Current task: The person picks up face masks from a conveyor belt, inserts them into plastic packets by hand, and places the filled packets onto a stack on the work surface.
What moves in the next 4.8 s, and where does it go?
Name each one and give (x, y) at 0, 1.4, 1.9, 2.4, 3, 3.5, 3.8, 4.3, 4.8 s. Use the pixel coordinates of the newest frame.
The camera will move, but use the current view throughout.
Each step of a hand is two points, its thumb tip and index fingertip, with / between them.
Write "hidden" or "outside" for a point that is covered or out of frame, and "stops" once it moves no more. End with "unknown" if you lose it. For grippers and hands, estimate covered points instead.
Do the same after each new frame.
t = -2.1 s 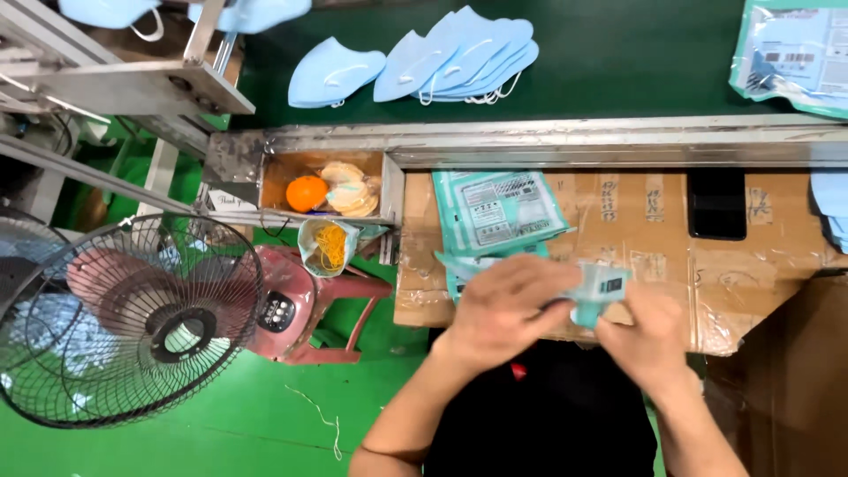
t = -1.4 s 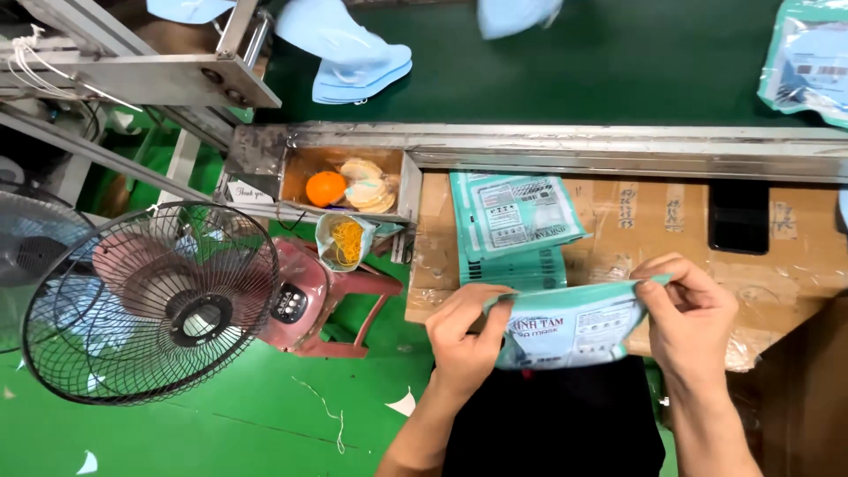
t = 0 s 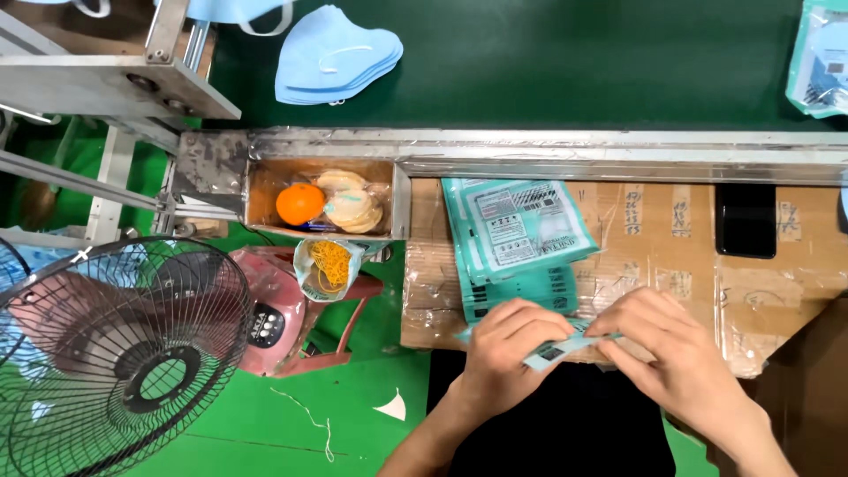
teal plastic mask packet: (521, 225) (513, 217) (516, 207) (516, 207) (516, 207) (516, 207) (516, 207) (518, 211) (505, 191)
stack of empty teal packets: (517, 249) (518, 241) (508, 233) stops
bunch of blue face masks: (337, 57) hidden (417, 73) (847, 288) (721, 276) (713, 275) (699, 255) (724, 258) (574, 266)
left hand: (568, 346)/(561, 335) (471, 244)/(447, 222) (495, 55)/(498, 54) (709, 308)/(727, 222) (647, 303)/(636, 219) (652, 303)/(614, 217) (625, 281)/(605, 223) (520, 254)/(520, 244) (538, 249)/(531, 231)
right hand: (599, 348)/(598, 331) (588, 226)/(576, 209) (617, 247)/(599, 236) (730, 281)/(754, 260) (649, 297)/(729, 230) (643, 295)/(717, 228) (653, 286)/(688, 237) (713, 269)/(729, 252) (577, 248)/(570, 224)

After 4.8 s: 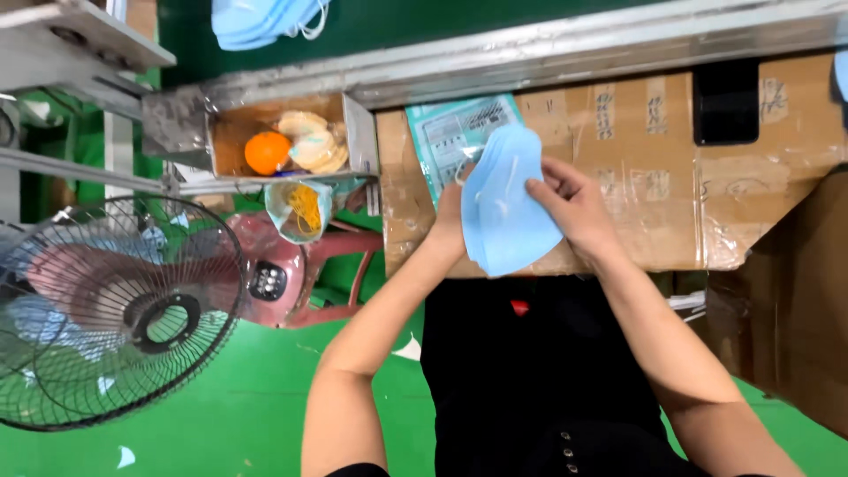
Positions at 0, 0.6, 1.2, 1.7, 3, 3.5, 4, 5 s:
teal plastic mask packet: (457, 135) (499, 136) (450, 157) (556, 196) (458, 162) (459, 82) (492, 11) outside
bunch of blue face masks: (509, 201) (546, 208) (522, 188) (544, 197) hidden hidden hidden hidden
bunch of blue face masks: (265, 21) (265, 21) (265, 21) (265, 21) (265, 21) (265, 21) (370, 24) outside
left hand: (501, 193)/(495, 175) (519, 194)/(518, 190) (496, 214)/(483, 195) (573, 280)/(577, 260) (466, 160)/(469, 142) (396, 62)/(381, 19) (406, 71)/(397, 32) (400, 19)/outside
right hand: (533, 185)/(528, 162) (550, 196)/(567, 183) (562, 207)/(569, 184) (606, 220)/(614, 198) (506, 158)/(502, 143) (495, 50)/(512, 24) (238, 80)/(211, 85) (604, 140)/(642, 85)

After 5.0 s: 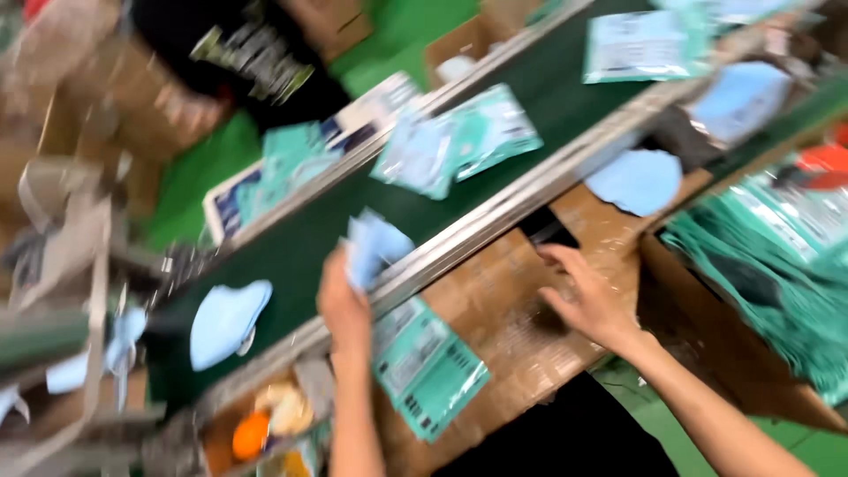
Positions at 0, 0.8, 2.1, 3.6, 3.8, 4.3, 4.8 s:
teal plastic mask packet: (411, 344) (411, 344) (459, 323) (479, 303) (487, 281) (456, 307) (547, 344)
bunch of blue face masks: (376, 249) (622, 291) (618, 282) (526, 355) (534, 350) (504, 334) (532, 355)
left hand: (359, 272)/(358, 245) (605, 329)/(562, 281) (493, 341)/(489, 335) (525, 361)/(522, 350) (503, 357)/(469, 349) (502, 347)/(491, 338) (559, 389)/(541, 374)
right hand: (542, 291)/(542, 248) (617, 322)/(622, 235) (652, 273)/(647, 260) (542, 326)/(545, 305) (547, 312)/(548, 293) (547, 347)/(535, 336) (575, 341)/(577, 321)

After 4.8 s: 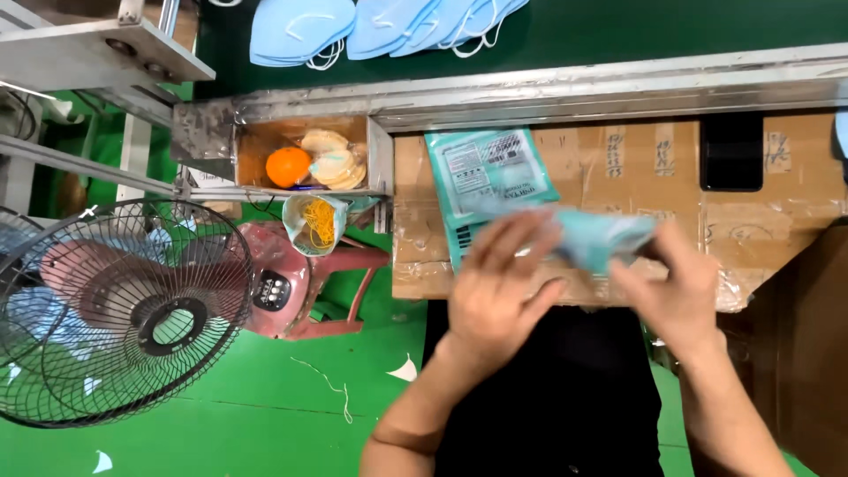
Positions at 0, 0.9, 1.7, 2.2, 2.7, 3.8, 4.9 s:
teal plastic mask packet: (590, 238) (592, 278) (783, 21) hidden hidden hidden hidden
teal plastic mask packet: (490, 172) (490, 172) (490, 172) (490, 172) (490, 172) (484, 190) (529, 190)
bunch of blue face masks: (431, 27) (431, 27) (428, 17) (733, 224) (690, 252) (607, 228) (581, 243)
left hand: (571, 289)/(563, 265) (537, 264)/(534, 259) (493, 45)/outside (643, 246)/(680, 207) (630, 277)/(615, 201) (494, 228)/(501, 218) (540, 248)/(532, 231)
right hand: (608, 252)/(626, 233) (650, 229)/(650, 236) (734, 114)/(770, 77) (664, 227)/(692, 182) (641, 265)/(725, 200) (644, 202)/(622, 203) (583, 225)/(608, 202)

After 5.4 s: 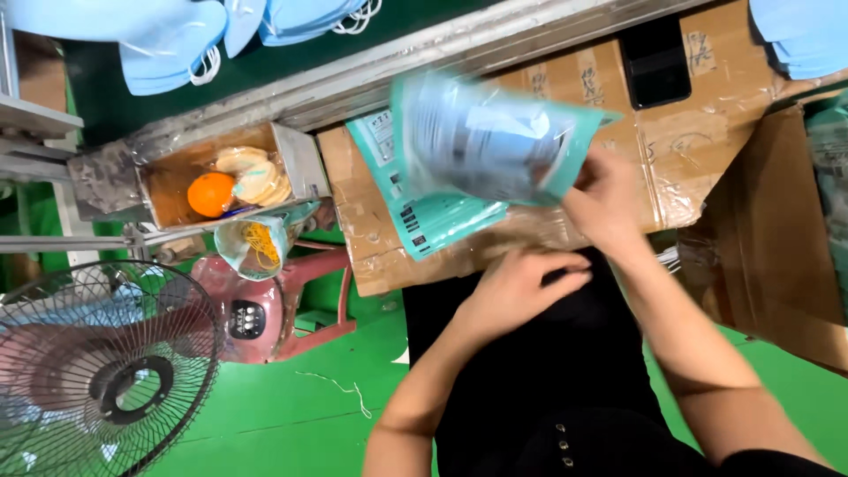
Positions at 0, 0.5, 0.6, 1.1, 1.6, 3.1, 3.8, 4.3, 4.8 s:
teal plastic mask packet: (493, 139) (515, 194) (526, 223) (516, 237) outside hidden hidden hidden hidden
teal plastic mask packet: (378, 143) (378, 143) (378, 143) (378, 143) (378, 143) (378, 143) (389, 162) (453, 134) (467, 159)
bunch of blue face masks: (501, 139) (530, 185) hidden hidden hidden hidden hidden hidden hidden
bunch of blue face masks: (315, 19) hidden hidden hidden (282, 25) (580, 166) (457, 177) (494, 191) (517, 186)
left hand: (565, 249)/(570, 238) (461, 196)/(456, 180) (459, 200)/(458, 190) (501, 207)/(492, 195) (367, 4)/outside (569, 197)/(541, 135) (448, 150)/(446, 140) (479, 168)/(478, 156) (506, 194)/(489, 178)
right hand: (544, 173)/(541, 158) (588, 153)/(603, 135) (604, 148)/(602, 141) (557, 184)/(557, 173) (590, 49)/outside (614, 166)/(620, 140) (505, 145)/(507, 119) (519, 153)/(542, 143) (542, 156)/(571, 136)

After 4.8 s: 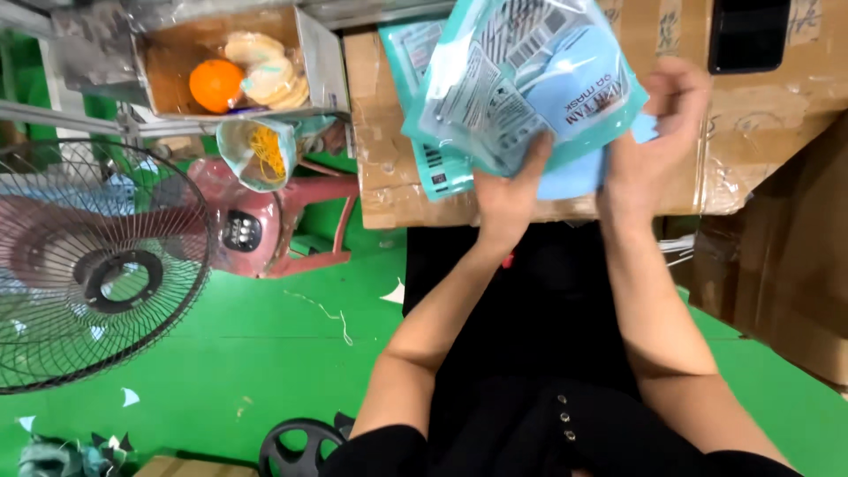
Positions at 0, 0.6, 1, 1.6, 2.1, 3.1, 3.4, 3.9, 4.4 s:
teal plastic mask packet: (527, 82) (588, 127) (627, 224) (583, 234) (562, 237) hidden hidden hidden hidden
bunch of blue face masks: (583, 122) (586, 123) (583, 176) hidden hidden hidden hidden hidden hidden
bunch of blue face masks: hidden hidden hidden hidden hidden outside outside (654, 71) (650, 99)
left hand: (547, 142)/(530, 122) (587, 231)/(593, 209) (516, 185)/(518, 170) (489, 182)/(489, 170) (531, 210)/(520, 194) outside outside (615, 125)/(606, 51) (614, 160)/(608, 54)
right hand: (599, 101)/(637, 82) (623, 137)/(657, 108) (658, 140)/(693, 101) (609, 184)/(622, 176) (577, 199)/(580, 183) outside (743, 61)/outside (648, 140)/(774, 30) (639, 156)/(748, 55)

